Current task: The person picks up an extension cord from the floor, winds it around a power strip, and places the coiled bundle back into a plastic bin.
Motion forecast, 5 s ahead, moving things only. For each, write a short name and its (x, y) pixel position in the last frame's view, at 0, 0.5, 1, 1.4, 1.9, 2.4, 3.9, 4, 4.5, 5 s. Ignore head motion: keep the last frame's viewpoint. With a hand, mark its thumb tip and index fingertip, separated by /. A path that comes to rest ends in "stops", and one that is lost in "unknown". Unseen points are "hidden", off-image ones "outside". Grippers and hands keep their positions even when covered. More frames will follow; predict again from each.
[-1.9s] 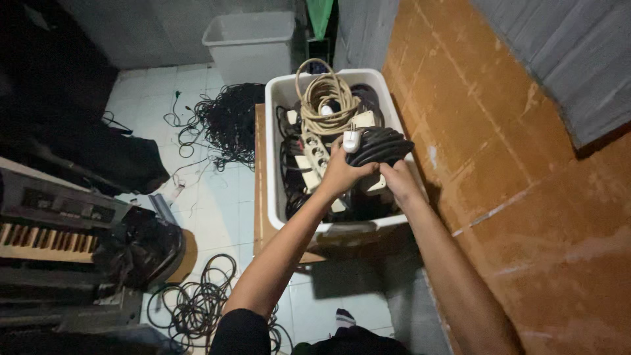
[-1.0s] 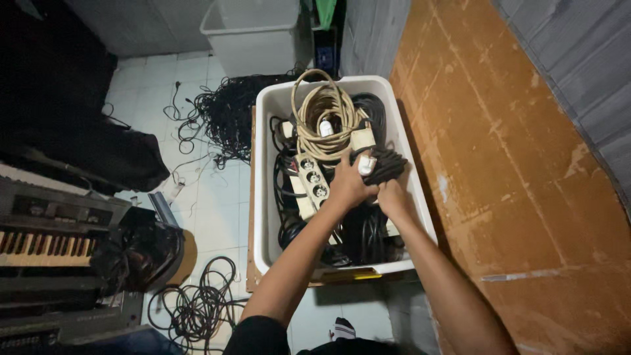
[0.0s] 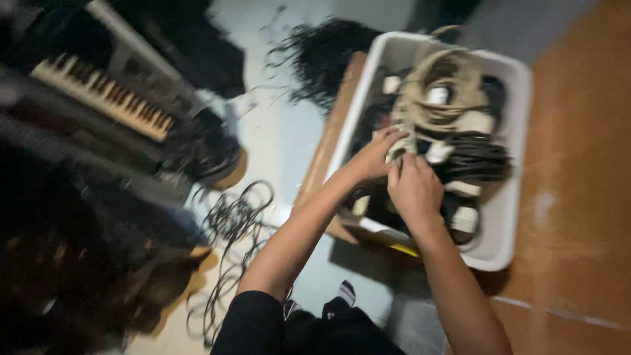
white three-socket power strip with black cord: hidden hidden hidden (263, 263) (263, 263) hidden (138, 250) (136, 250) (118, 298) outside
left hand: (404, 160)/(410, 130) (325, 152)/(321, 124) (288, 184)/(281, 154) (284, 200)/(278, 171) (277, 212)/(275, 191) (275, 220)/(275, 205) (211, 226)/(207, 214) (214, 229)/(207, 221) (187, 251)/(176, 242) (111, 266)/(94, 261)
right hand: (394, 166)/(404, 163) (320, 168)/(329, 146) (293, 190)/(300, 164) (287, 202)/(288, 180) (281, 222)/(280, 200) (279, 223)/(285, 216) (163, 204)/(186, 177) (163, 205)/(185, 182) (162, 218)/(153, 198) (133, 250)/(105, 241)

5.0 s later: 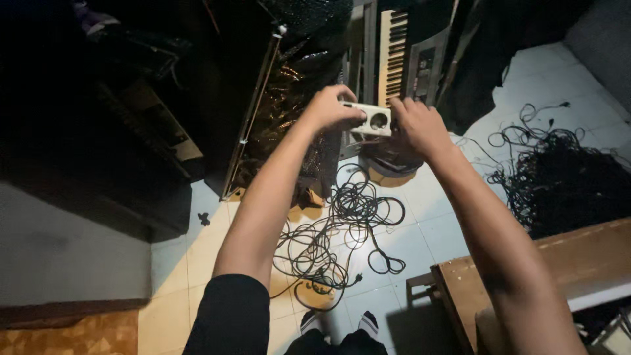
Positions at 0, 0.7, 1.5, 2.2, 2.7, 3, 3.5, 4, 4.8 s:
white three-socket power strip with black cord: (371, 119) (343, 43) (341, 39) (311, 155) (323, 127) (329, 105) (326, 132) (318, 150) (314, 143)
left hand: (361, 117)/(352, 102) (311, 139)/(319, 149) (353, 206)/(343, 200) (332, 124)/(327, 117) (290, 124)/(285, 128) (301, 158)/(297, 162) (332, 193)/(323, 187) (323, 164)/(316, 155) (310, 156)/(310, 157)
right hand: (391, 124)/(392, 100) (364, 76)/(384, 52) (354, 72)/(383, 44) (349, 149)/(334, 128) (344, 145)/(347, 112) (356, 132)/(362, 92) (360, 153)/(351, 116) (355, 152)/(340, 138) (346, 159)/(339, 126)

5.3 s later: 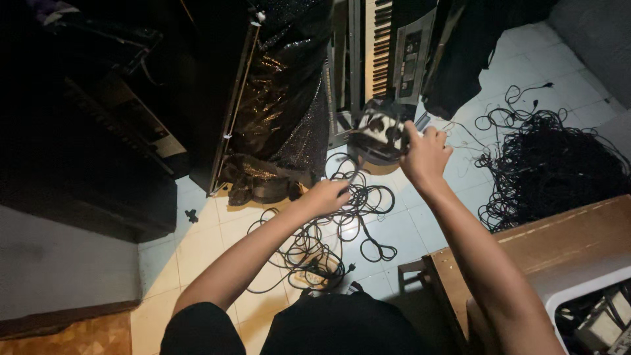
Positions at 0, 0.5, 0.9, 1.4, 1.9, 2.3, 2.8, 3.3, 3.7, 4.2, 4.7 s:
white three-socket power strip with black cord: (386, 131) (369, 159) (348, 195) (345, 177) (380, 129) (378, 156) (370, 185) (361, 215) (369, 150) (378, 133) (366, 193)
left hand: (349, 196)/(346, 191) (354, 169)/(357, 167) (360, 173)/(362, 164) (348, 160)/(349, 159) (362, 188)/(360, 194) (359, 184)/(366, 178) (364, 168)/(372, 156) (347, 180)/(362, 172) (364, 185)/(365, 182) (367, 188)/(364, 184) (356, 182)/(362, 173)
right hand: (405, 151)/(406, 124) (396, 168)/(381, 150) (375, 197)/(365, 182) (360, 194)/(356, 160) (387, 160)/(401, 129) (388, 181)/(398, 154) (381, 206)/(381, 177) (387, 235)/(363, 199) (381, 181)/(389, 163) (378, 163)/(396, 142) (377, 203)/(386, 199)

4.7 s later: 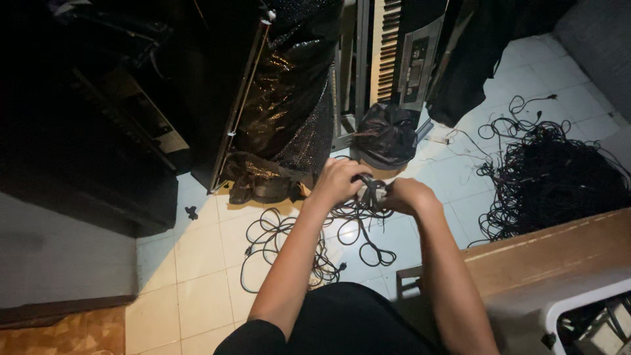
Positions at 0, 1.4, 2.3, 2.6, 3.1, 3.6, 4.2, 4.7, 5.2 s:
white three-socket power strip with black cord: (371, 193) (377, 130) (356, 191) (355, 216) (365, 166) (377, 144) (400, 133) (360, 230) (360, 221)
left hand: (362, 182)/(368, 174) (360, 197)/(367, 193) (352, 169)/(344, 166) (342, 157)/(340, 158) (343, 174)/(346, 172) (366, 202)/(363, 195) (363, 211)/(360, 207) (359, 197)/(359, 188) (349, 194)/(350, 194)
right hand: (380, 205)/(390, 200) (388, 153)/(405, 150) (368, 196)/(369, 181) (378, 219)/(371, 215) (395, 197)/(385, 174) (378, 174)/(392, 157) (389, 167)/(407, 153) (384, 236)/(372, 222) (388, 231)/(375, 222)

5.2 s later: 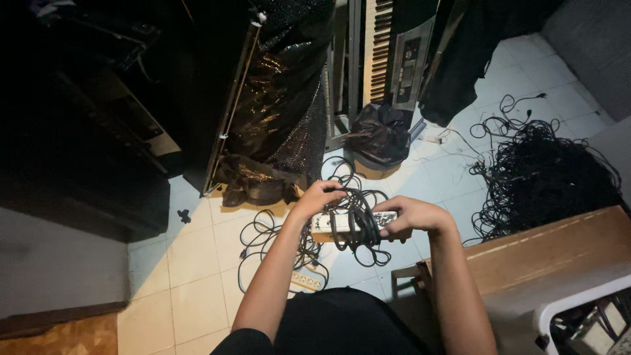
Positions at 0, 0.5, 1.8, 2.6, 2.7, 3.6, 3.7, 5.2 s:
white three-socket power strip with black cord: (355, 223) (376, 154) (354, 224) (357, 158) (358, 156) (367, 176) (352, 223) (379, 144)
left hand: (344, 195)/(345, 195) (358, 221)/(358, 228) (343, 176)/(342, 173) (341, 191)/(348, 188) (344, 192)/(348, 192) (348, 182)/(340, 188) (348, 179)/(339, 186) (353, 196)/(349, 206)
right hand: (384, 234)/(370, 224) (393, 178)/(391, 167) (380, 235)/(368, 226) (376, 186)/(373, 172) (372, 185)/(372, 170) (380, 199)/(386, 184) (377, 228)/(367, 219) (379, 175)/(396, 160)

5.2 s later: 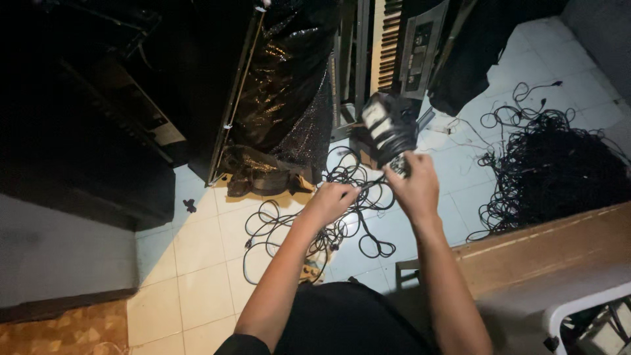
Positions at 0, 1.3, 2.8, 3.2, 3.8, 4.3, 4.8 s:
white three-socket power strip with black cord: (386, 136) (363, 208) (362, 234) (371, 217) (403, 134) (373, 214) (360, 239)
left hand: (358, 189)/(354, 199) (352, 190)/(358, 201) (369, 191)/(368, 196) (343, 189)/(348, 198) (362, 210)/(357, 216) (372, 192)/(364, 193) (365, 198)/(364, 207)
right hand: (385, 169)/(403, 154) (407, 217)/(383, 201) (396, 242)/(384, 235) (412, 229)/(387, 208) (405, 166)/(420, 151) (389, 218)/(383, 207) (399, 244)/(377, 232)

